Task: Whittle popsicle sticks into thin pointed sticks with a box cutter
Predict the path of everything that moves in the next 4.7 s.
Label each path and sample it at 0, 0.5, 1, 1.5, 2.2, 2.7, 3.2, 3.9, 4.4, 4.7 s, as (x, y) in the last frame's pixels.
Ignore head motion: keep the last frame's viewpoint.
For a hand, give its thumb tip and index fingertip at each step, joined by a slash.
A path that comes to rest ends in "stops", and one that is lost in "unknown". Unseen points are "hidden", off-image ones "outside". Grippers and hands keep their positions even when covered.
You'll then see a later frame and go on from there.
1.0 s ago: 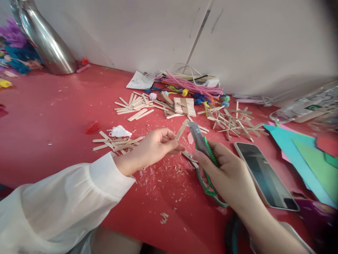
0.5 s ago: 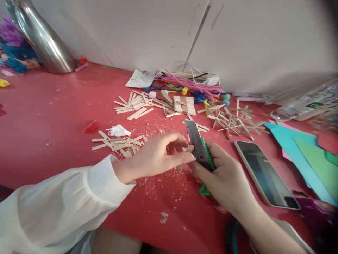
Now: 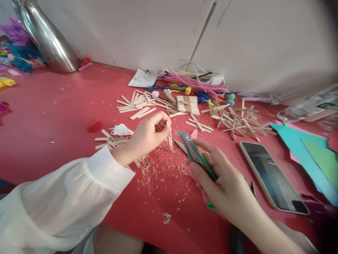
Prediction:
green and black box cutter: (199, 162) (197, 166) (197, 166) (198, 167) (195, 169) (195, 168) (198, 171) (201, 173) (200, 171) (196, 169)
left hand: (170, 129)/(169, 130) (170, 130)/(169, 136) (171, 131)/(169, 137) (172, 131)/(169, 137) (175, 133)/(171, 139) stops
right hand: (193, 163)/(192, 143) (193, 167)/(185, 147) (194, 167)/(185, 147) (195, 168)/(184, 147) (198, 170)/(186, 150) (198, 170)/(187, 150) (195, 168)/(183, 147) (198, 171)/(188, 150) (199, 171)/(186, 147) (196, 170)/(184, 148)

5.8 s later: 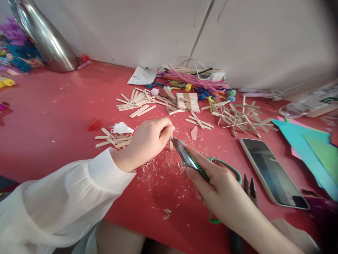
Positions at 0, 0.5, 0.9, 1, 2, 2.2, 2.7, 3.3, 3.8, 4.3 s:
green and black box cutter: (195, 165) (195, 165) (195, 168) (195, 169) (194, 169) (196, 173) (194, 167) (200, 178) (196, 166) (195, 166)
right hand: (190, 168)/(182, 145) (191, 167)/(182, 145) (188, 168)/(182, 146) (187, 167)/(182, 146) (185, 166)/(183, 146) (184, 163)/(179, 147) (187, 165)/(183, 145) (187, 162)/(178, 147) (187, 166)/(183, 145) (189, 168)/(182, 145)

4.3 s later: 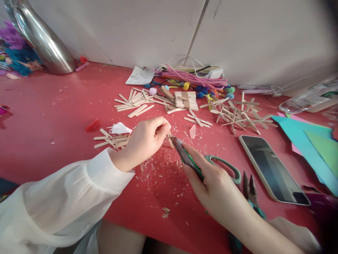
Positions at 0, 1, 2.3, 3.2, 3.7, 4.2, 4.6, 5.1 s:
green and black box cutter: (193, 164) (193, 164) (199, 174) (195, 162) (195, 172) (198, 163) (195, 162) (196, 172)
right hand: (187, 166)/(180, 144) (186, 166)/(181, 144) (186, 158)/(178, 143) (190, 163)/(183, 141) (182, 157)/(177, 144) (187, 157)/(185, 141) (192, 162)/(185, 143) (184, 159)/(180, 144)

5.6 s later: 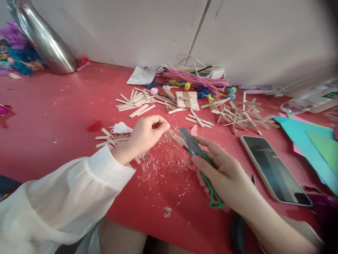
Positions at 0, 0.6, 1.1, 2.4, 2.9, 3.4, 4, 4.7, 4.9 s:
wooden popsicle stick: (175, 137) (180, 143) (182, 144) (169, 140) (170, 142) (170, 140) (170, 138) stops
left hand: (169, 125)/(166, 132) (171, 132)/(174, 136) (179, 130)/(175, 141) (170, 129)/(170, 141) (174, 130)/(168, 142) (172, 128)/(168, 141) (169, 127)/(165, 138) (172, 130)/(168, 139) (171, 129)/(169, 138)
right hand: (191, 155)/(190, 138) (188, 154)/(196, 165) (184, 158)/(192, 165) (195, 162)/(190, 154) (194, 164)/(188, 158) (190, 163)/(189, 168) (195, 163)/(190, 162) (190, 163)/(189, 168) (188, 161)/(192, 172)

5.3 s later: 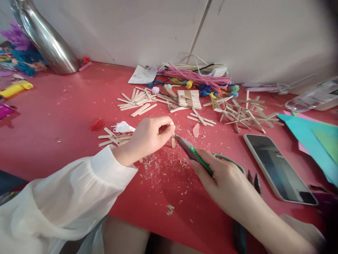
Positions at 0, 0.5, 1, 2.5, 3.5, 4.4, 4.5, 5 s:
green and black box cutter: (200, 161) (203, 169) (200, 159) (198, 160) stops
right hand: (195, 160)/(193, 166) (188, 157)/(194, 169) (192, 159)/(192, 165) (192, 161)/(193, 166) (189, 161)/(189, 166) (194, 161)/(192, 163) (195, 161)/(191, 160) (195, 161)/(192, 157)

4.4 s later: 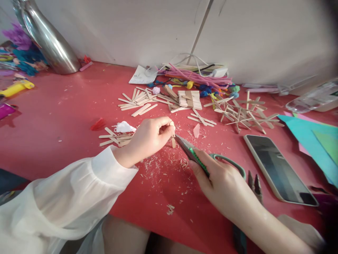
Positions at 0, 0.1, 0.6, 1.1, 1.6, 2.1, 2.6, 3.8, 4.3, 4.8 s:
green and black box cutter: (198, 161) (198, 161) (198, 161) (199, 163) (201, 174) (198, 162) stops
right hand: (194, 161)/(192, 163) (195, 161)/(192, 160) (196, 161)/(192, 158) (189, 161)/(190, 167) (186, 158)/(191, 173) (190, 162)/(192, 170) (188, 162)/(190, 170) (190, 161)/(193, 169) (192, 161)/(188, 164) (193, 162)/(193, 168)

